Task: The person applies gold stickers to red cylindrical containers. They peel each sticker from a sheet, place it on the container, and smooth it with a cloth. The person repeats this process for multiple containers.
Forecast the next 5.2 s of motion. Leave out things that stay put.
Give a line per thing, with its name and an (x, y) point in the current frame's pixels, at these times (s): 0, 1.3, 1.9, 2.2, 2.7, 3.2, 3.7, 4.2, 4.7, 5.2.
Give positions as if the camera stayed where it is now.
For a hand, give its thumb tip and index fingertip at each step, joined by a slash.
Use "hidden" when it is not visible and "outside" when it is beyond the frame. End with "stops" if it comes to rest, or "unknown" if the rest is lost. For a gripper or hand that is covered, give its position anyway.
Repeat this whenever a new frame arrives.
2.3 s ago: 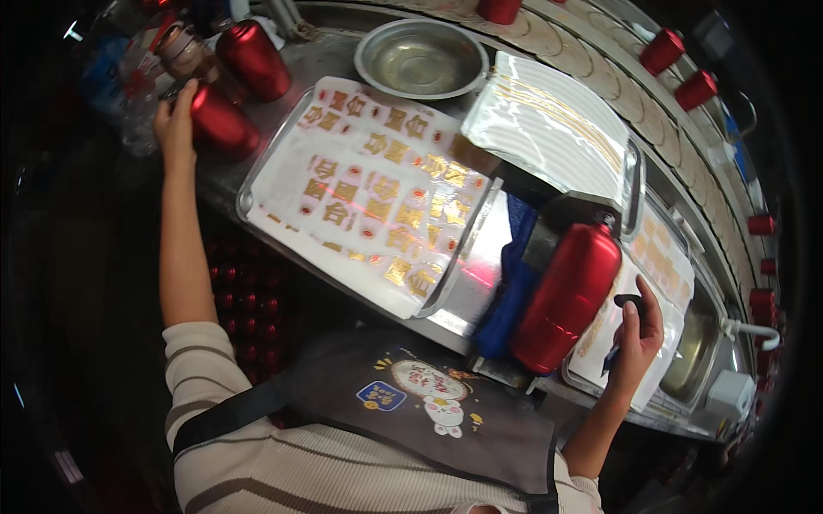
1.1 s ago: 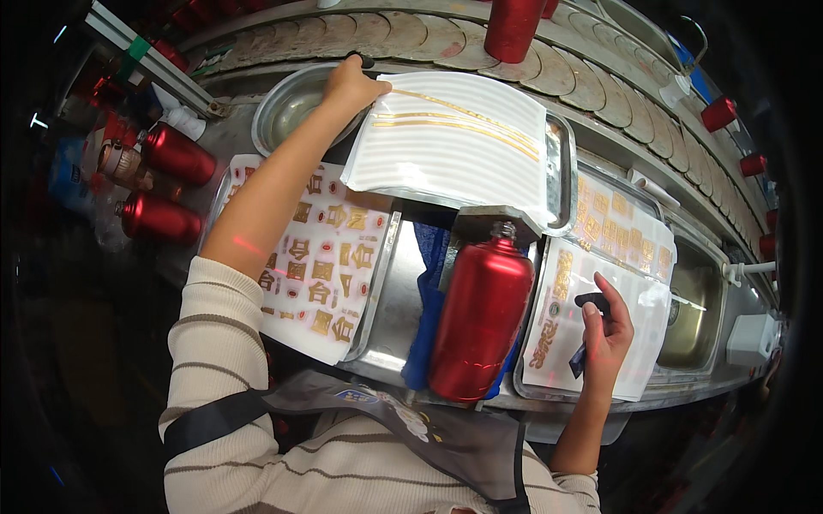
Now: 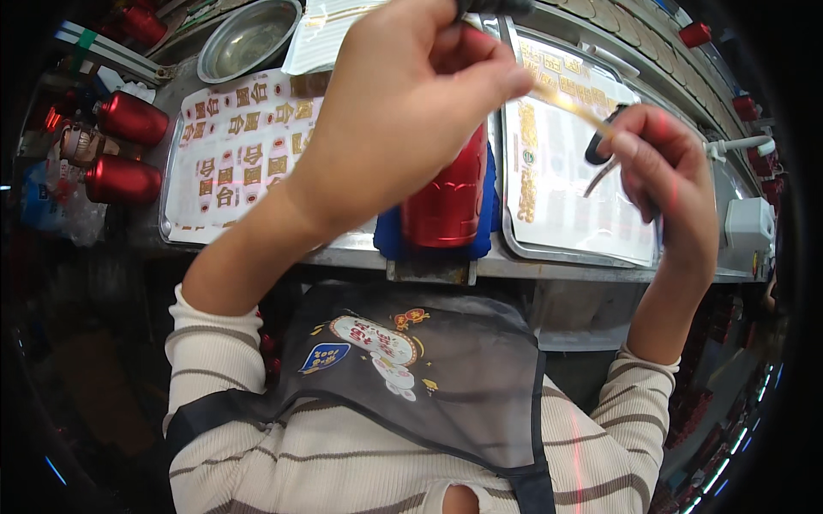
red bottle: (445, 199) (441, 148) (444, 147) (443, 147) (442, 147) (445, 143) (444, 144) (439, 130) (445, 143) (448, 135)
thin gold strip sticker: (568, 105) (472, 228) (474, 226) (475, 228) (478, 225) (473, 225) (468, 228) (469, 226) (460, 228) (493, 228)
dark blue scraper: (599, 180) (519, 312) (524, 306) (524, 307) (525, 302) (516, 297) (516, 294) (514, 293) (521, 299) (519, 291)
left hand: (519, 85)/(512, 38) (430, 228)/(403, 154) (402, 211)/(392, 151) (427, 224)/(408, 158) (428, 224)/(405, 157) (417, 264)/(424, 233) (413, 261)/(422, 238) (446, 234)/(463, 192) (406, 251)/(416, 229) (457, 230)/(462, 212)
right hand: (617, 140)/(607, 152) (496, 248)/(501, 253) (501, 243)/(507, 249) (502, 244)/(508, 250) (505, 241)/(508, 247) (493, 235)/(503, 244) (493, 232)/(501, 240) (485, 235)/(491, 239) (502, 236)/(505, 239) (492, 233)/(496, 233)

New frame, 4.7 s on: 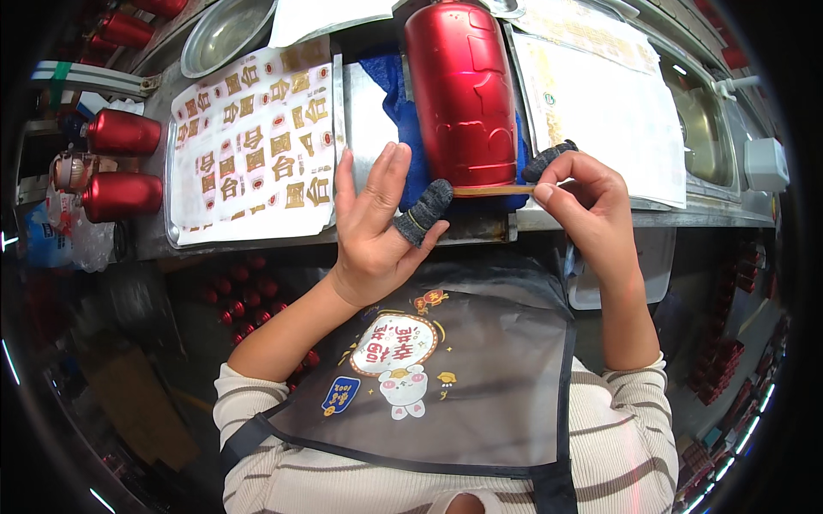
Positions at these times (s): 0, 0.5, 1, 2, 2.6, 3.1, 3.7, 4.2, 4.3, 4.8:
thin gold strip sticker: (489, 190) (520, 189) (486, 192) (484, 191) (481, 187) (490, 189) (475, 194) (488, 192) (489, 191) (475, 191)
dark blue scraper: (568, 261) (564, 253) (570, 254) (568, 253) (556, 251) (563, 252) (560, 255) (565, 257) (564, 256) (548, 254)
left hand: (433, 221)/(441, 193) (488, 188)/(491, 165) (439, 223)/(439, 190) (439, 224)/(432, 193) (465, 196)/(463, 135) (430, 211)/(456, 184) (447, 222)/(432, 162) (437, 220)/(444, 191) (435, 217)/(453, 187) (465, 196)/(449, 129)
right hand: (539, 190)/(542, 194) (527, 189)/(530, 190) (534, 187)/(536, 189) (532, 188)/(533, 190) (518, 188)/(520, 187) (527, 188)/(529, 190) (521, 191)/(525, 195) (533, 192)/(534, 193) (531, 191)/(532, 193) (516, 191)/(518, 191)

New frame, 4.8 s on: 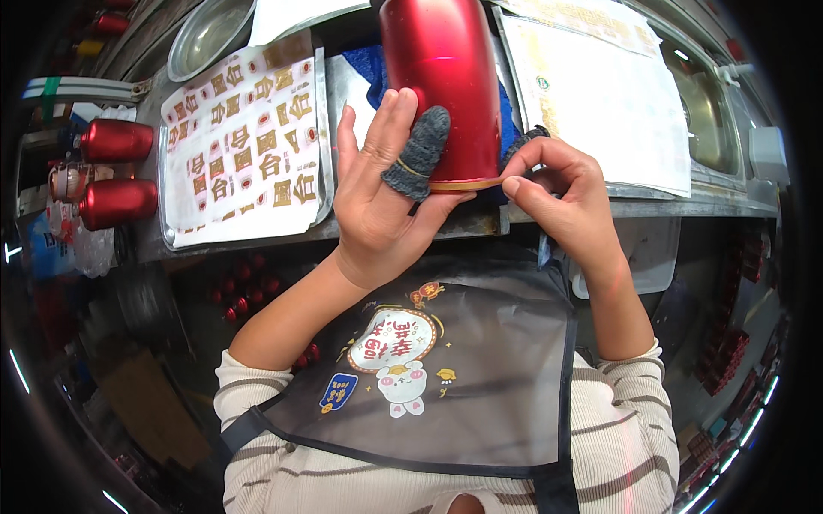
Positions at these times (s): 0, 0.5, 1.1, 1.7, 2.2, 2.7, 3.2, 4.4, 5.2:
red bottle: (442, 80) (442, 89) (446, 76) (447, 87) (440, 87) (431, 87) (432, 86) (423, 85) (434, 86)
thin gold strip sticker: (465, 185) (476, 186) (473, 186) (470, 186) (426, 184) (445, 190) (455, 189) (443, 181) (448, 184)
dark blue scraper: (545, 249) (561, 259) (552, 248) (508, 212) (497, 256) (512, 231) (495, 214) (496, 248) (508, 247)
left hand: (456, 190)/(434, 122) (427, 218)/(423, 192) (477, 193)/(466, 186) (423, 223)/(414, 189) (422, 210)/(440, 182) (432, 201)/(398, 119) (418, 187)/(388, 124) (438, 218)/(438, 203) (445, 178)/(436, 104)
right hand: (509, 184)/(512, 183) (528, 188)/(529, 187) (519, 180)/(516, 175) (450, 188)/(506, 145) (473, 180)/(499, 151) (469, 209)/(490, 156) (449, 184)/(485, 137) (501, 175)/(497, 139) (486, 232)/(477, 209)

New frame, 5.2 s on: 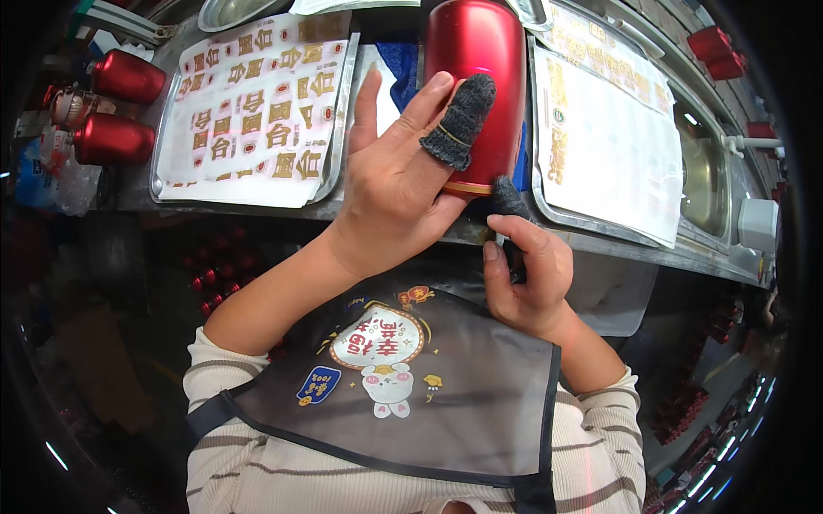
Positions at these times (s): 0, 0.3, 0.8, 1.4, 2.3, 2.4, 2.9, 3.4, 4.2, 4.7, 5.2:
red bottle: (478, 90) (490, 92) (499, 87) (477, 95) (498, 93) (495, 91) (497, 85) (499, 82) (499, 76) (498, 87) (500, 88)
thin gold strip sticker: (468, 188) (500, 192) (495, 188) (478, 209) (491, 201) (490, 199) (495, 183) (490, 181) (501, 175) (502, 186) (501, 185)
square gold label sticker: hidden hidden hidden hidden (629, 88) (608, 107) (504, 82) (510, 81) (499, 77) (487, 79) (503, 86)
dark blue scraper: (513, 261) (561, 200) (603, 135) (625, 94) (657, 151) (648, 186) (545, 166) (549, 175) (570, 178) (507, 52) (519, 30)
left hand: (463, 182)/(480, 106) (454, 176)/(476, 93) (478, 191)/(465, 67) (457, 209)/(418, 83) (481, 200)/(462, 88) (486, 201)/(475, 95) (506, 106)/(461, 64) (490, 111)/(461, 74) (495, 106)/(463, 63) (492, 122)/(465, 74) (439, 90)/(457, 66)
right hand: (492, 244)/(492, 218) (488, 242)/(471, 217) (530, 244)/(532, 216) (615, 58)/(614, 48) (633, 79)/(636, 82) (618, 106)/(620, 104) (521, 77)/(529, 80) (524, 97)/(553, 78) (550, 86)/(555, 82) (529, 61)/(534, 27) (519, 36)/(508, 7)

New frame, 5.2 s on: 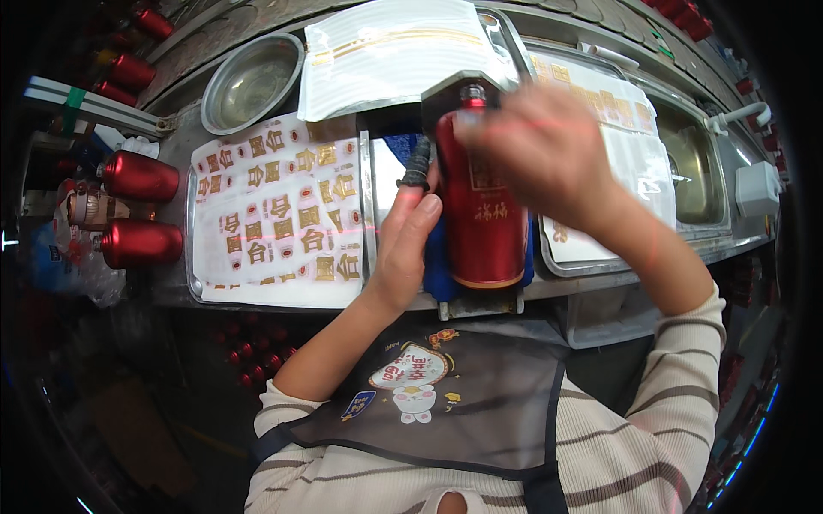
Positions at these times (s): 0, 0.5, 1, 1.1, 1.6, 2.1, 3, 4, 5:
large gold two-character sticker: hidden hidden hidden hidden hidden (190, 243) (199, 256) (210, 231) (488, 230)
dark blue scraper: (492, 147) (499, 120) (494, 235) (517, 256) (546, 268) (573, 273) (586, 238) (581, 248) (530, 269)
left hand: (435, 202)/(446, 161) (425, 193)/(446, 173) (496, 299)/(442, 184) (501, 279)/(457, 185) (505, 275)/(496, 188) (436, 257)/(383, 177) (209, 243)/(195, 241) (206, 218)/(198, 219) (473, 129)/(467, 111)
right hand: (493, 146)/(481, 131) (519, 122)/(520, 104) (515, 240)/(511, 227) (519, 260)/(520, 239) (530, 213)/(530, 176) (561, 214)/(562, 167) (572, 187)/(566, 159) (571, 196)/(565, 171) (510, 213)/(523, 152)

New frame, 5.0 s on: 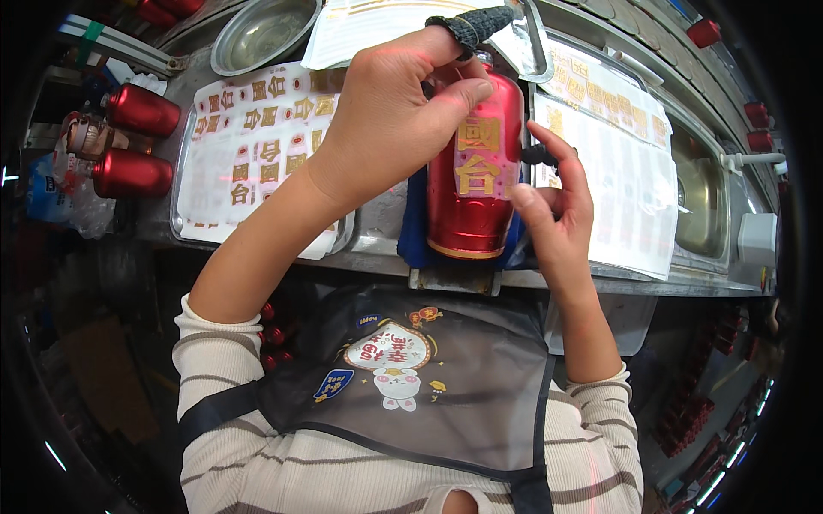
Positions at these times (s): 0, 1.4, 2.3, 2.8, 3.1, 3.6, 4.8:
large gold two-character sticker: (477, 154) (457, 135) (467, 110) (467, 109) (475, 119) (482, 122) (474, 127)
dark blue scraper: (521, 251) (521, 240) (525, 232) (527, 226) (543, 188) (529, 172) (533, 170)
left hand: (481, 87)/(478, 70) (476, 74)/(473, 59) (485, 177)/(462, 130) (486, 181)/(460, 133) (480, 88)/(463, 84) (477, 79)/(460, 78) (496, 93)/(469, 83)
right hand: (508, 186)/(531, 131) (514, 174)/(542, 119) (499, 179)/(502, 105) (498, 179)/(504, 96) (525, 106)/(528, 83) (503, 96)/(504, 84) (509, 99)/(503, 84)

